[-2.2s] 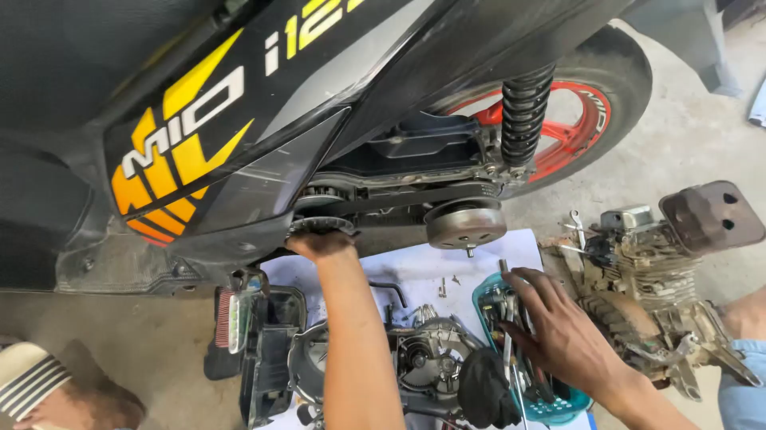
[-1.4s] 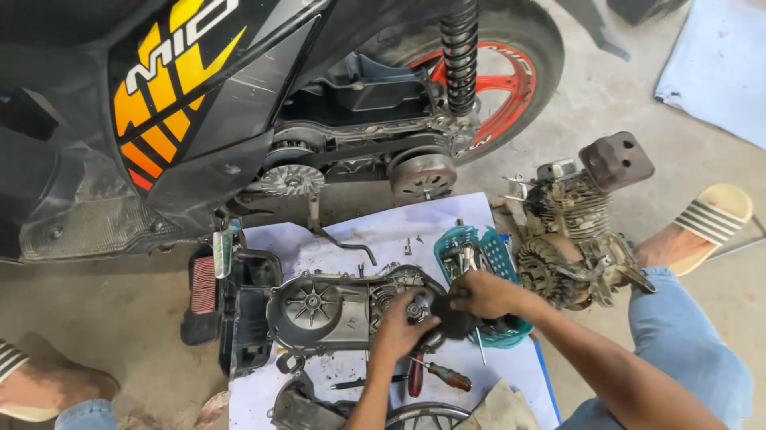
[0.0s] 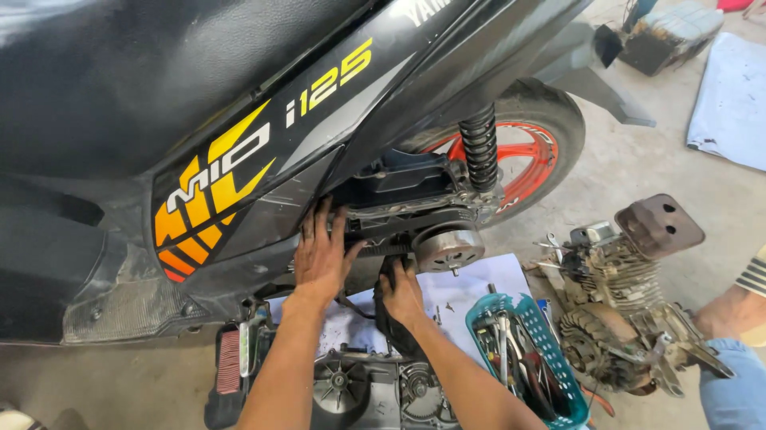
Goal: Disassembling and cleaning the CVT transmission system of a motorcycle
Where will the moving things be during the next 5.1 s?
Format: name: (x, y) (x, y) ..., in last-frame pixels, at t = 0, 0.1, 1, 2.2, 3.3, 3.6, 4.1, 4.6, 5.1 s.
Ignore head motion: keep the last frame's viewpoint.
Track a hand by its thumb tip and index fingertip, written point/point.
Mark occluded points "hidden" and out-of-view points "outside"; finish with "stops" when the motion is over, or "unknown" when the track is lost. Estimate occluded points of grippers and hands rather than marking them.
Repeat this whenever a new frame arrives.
dark cleaning rag: (391, 313) (390, 296) (387, 310) (362, 290) (356, 298) (377, 266) (390, 297) (385, 293) (391, 296)
left hand: (363, 244)/(343, 209) (365, 245)/(342, 209) (357, 263)/(351, 212) (364, 262)/(350, 210) (357, 267)/(358, 206) (355, 265)/(355, 204) (358, 264)/(355, 206) (359, 269)/(354, 210) (363, 270)/(355, 212)
right hand: (379, 276)/(393, 259) (384, 277)/(392, 257) (384, 292)/(382, 268) (371, 286)/(374, 292) (359, 269)/(368, 278) (387, 277)/(386, 269) (393, 275)/(399, 258) (388, 274)/(397, 259) (388, 282)/(396, 267)

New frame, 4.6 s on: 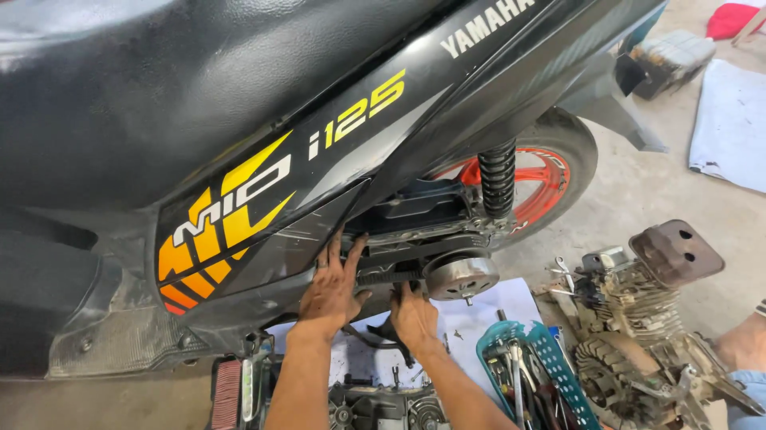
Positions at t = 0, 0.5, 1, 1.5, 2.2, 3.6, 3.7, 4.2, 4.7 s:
dark cleaning rag: (394, 320) (399, 323) (393, 313) (386, 331) (390, 324) (383, 336) (384, 334) (384, 338) (371, 325)
right hand: (394, 298)/(402, 282) (394, 306)/(401, 290) (391, 303)/(398, 283) (381, 308)/(389, 296) (380, 303)/(392, 289) (380, 300)/(382, 279) (377, 298)/(390, 291) (374, 300)/(388, 297) (371, 281)/(370, 276)

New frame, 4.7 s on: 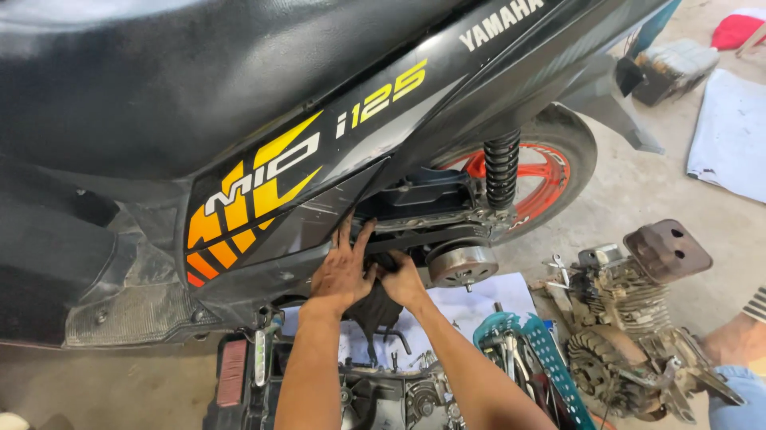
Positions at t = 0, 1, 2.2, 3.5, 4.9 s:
dark cleaning rag: (375, 308) (398, 281) (413, 305) (404, 313) (395, 322)
right hand: (376, 267)/(375, 262) (395, 282)/(405, 277) (402, 289)/(425, 273) (406, 290)/(417, 272) (399, 294)/(407, 288)

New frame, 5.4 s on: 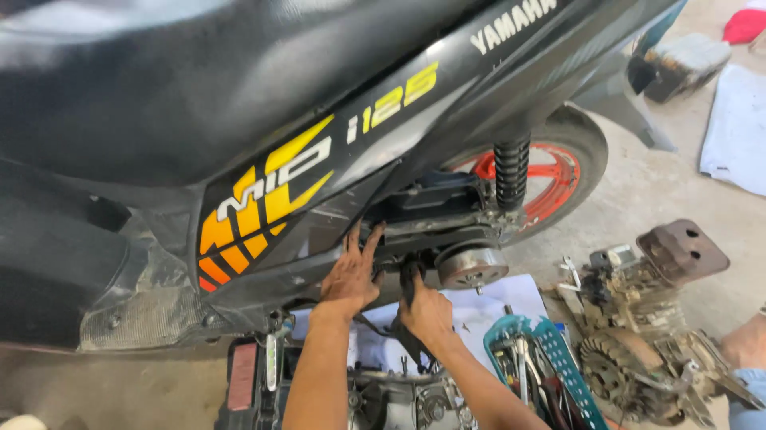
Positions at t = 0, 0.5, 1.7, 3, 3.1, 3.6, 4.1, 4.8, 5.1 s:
dark cleaning rag: (407, 317) (405, 332) (398, 323) (440, 295) (458, 284) (450, 292) (389, 245) (444, 235) (454, 255)
left hand: (380, 274)/(382, 222) (382, 274)/(384, 225) (378, 273)/(380, 224) (379, 271)/(378, 219) (380, 271)/(376, 223) (363, 264)/(361, 221) (353, 267)/(352, 221) (394, 220)/(387, 201) (372, 227)/(372, 201)
right hand: (405, 302)/(417, 273) (393, 299)/(419, 286) (399, 301)/(399, 274) (432, 270)/(465, 241) (454, 247)/(485, 222) (442, 253)/(457, 217) (408, 253)/(404, 244) (459, 242)/(465, 230) (487, 235)/(486, 225)

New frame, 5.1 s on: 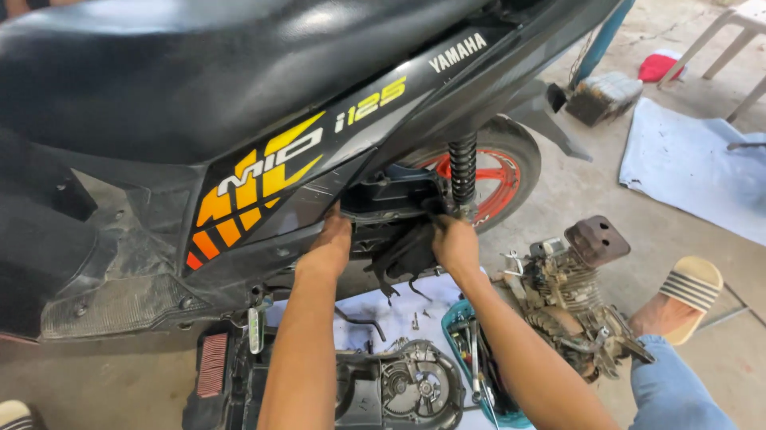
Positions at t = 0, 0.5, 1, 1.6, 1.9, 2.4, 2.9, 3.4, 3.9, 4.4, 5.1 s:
dark cleaning rag: (410, 251) (468, 251) (443, 293) (362, 278) (364, 278) (368, 280) (372, 291) (371, 274) (369, 281) (365, 282) (376, 293)
left hand: (338, 225)/(338, 203) (316, 251)/(315, 207) (310, 257)/(316, 208) (316, 259)/(318, 217) (335, 228)/(333, 222) (337, 240)/(336, 230) (348, 241)/(342, 234) (350, 241)/(346, 232) (348, 242)/(345, 230) (358, 238)/(341, 223) (343, 238)/(342, 227)
right hand: (438, 232)/(437, 224) (482, 233)/(491, 233) (445, 279)/(456, 287) (385, 264)/(390, 263) (363, 274)/(360, 273) (379, 256)/(381, 258) (388, 271)/(389, 273) (363, 271)/(370, 264) (361, 277)/(378, 263) (354, 283)/(363, 280) (382, 260)/(389, 268)

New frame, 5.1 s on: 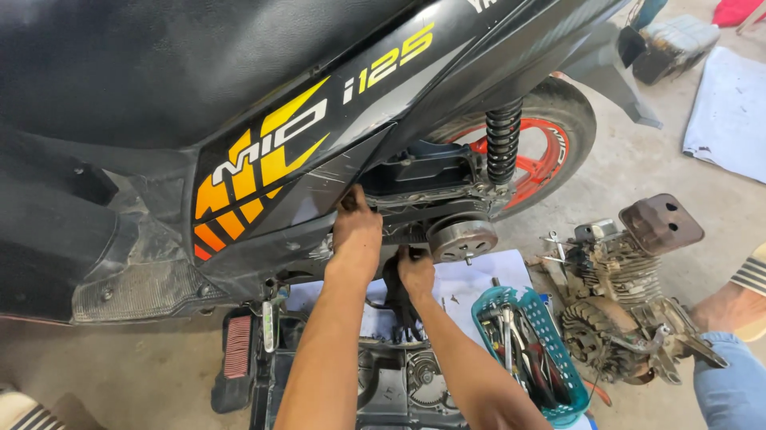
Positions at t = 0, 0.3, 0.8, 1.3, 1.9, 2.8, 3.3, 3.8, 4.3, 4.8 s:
dark cleaning rag: (399, 284) (393, 272) (390, 274) (404, 300) (398, 309) (401, 271) (373, 272) (393, 282) (383, 275) (377, 277)
left hand: (361, 228)/(360, 215) (365, 229)/(366, 216) (360, 233)/(362, 217) (418, 297)/(383, 276) (390, 292)/(379, 295) (399, 260)/(390, 256) (376, 254)/(375, 258) (357, 261)/(349, 269) (360, 273)/(356, 268) (349, 274)/(354, 264)
right hand: (405, 248)/(413, 257) (412, 239)/(407, 244) (397, 245)/(395, 258) (416, 290)/(405, 278) (481, 125)/(497, 108) (471, 118)/(498, 115) (478, 114)/(507, 115) (479, 125)/(508, 122) (480, 123)/(510, 119) (482, 119)/(509, 117)

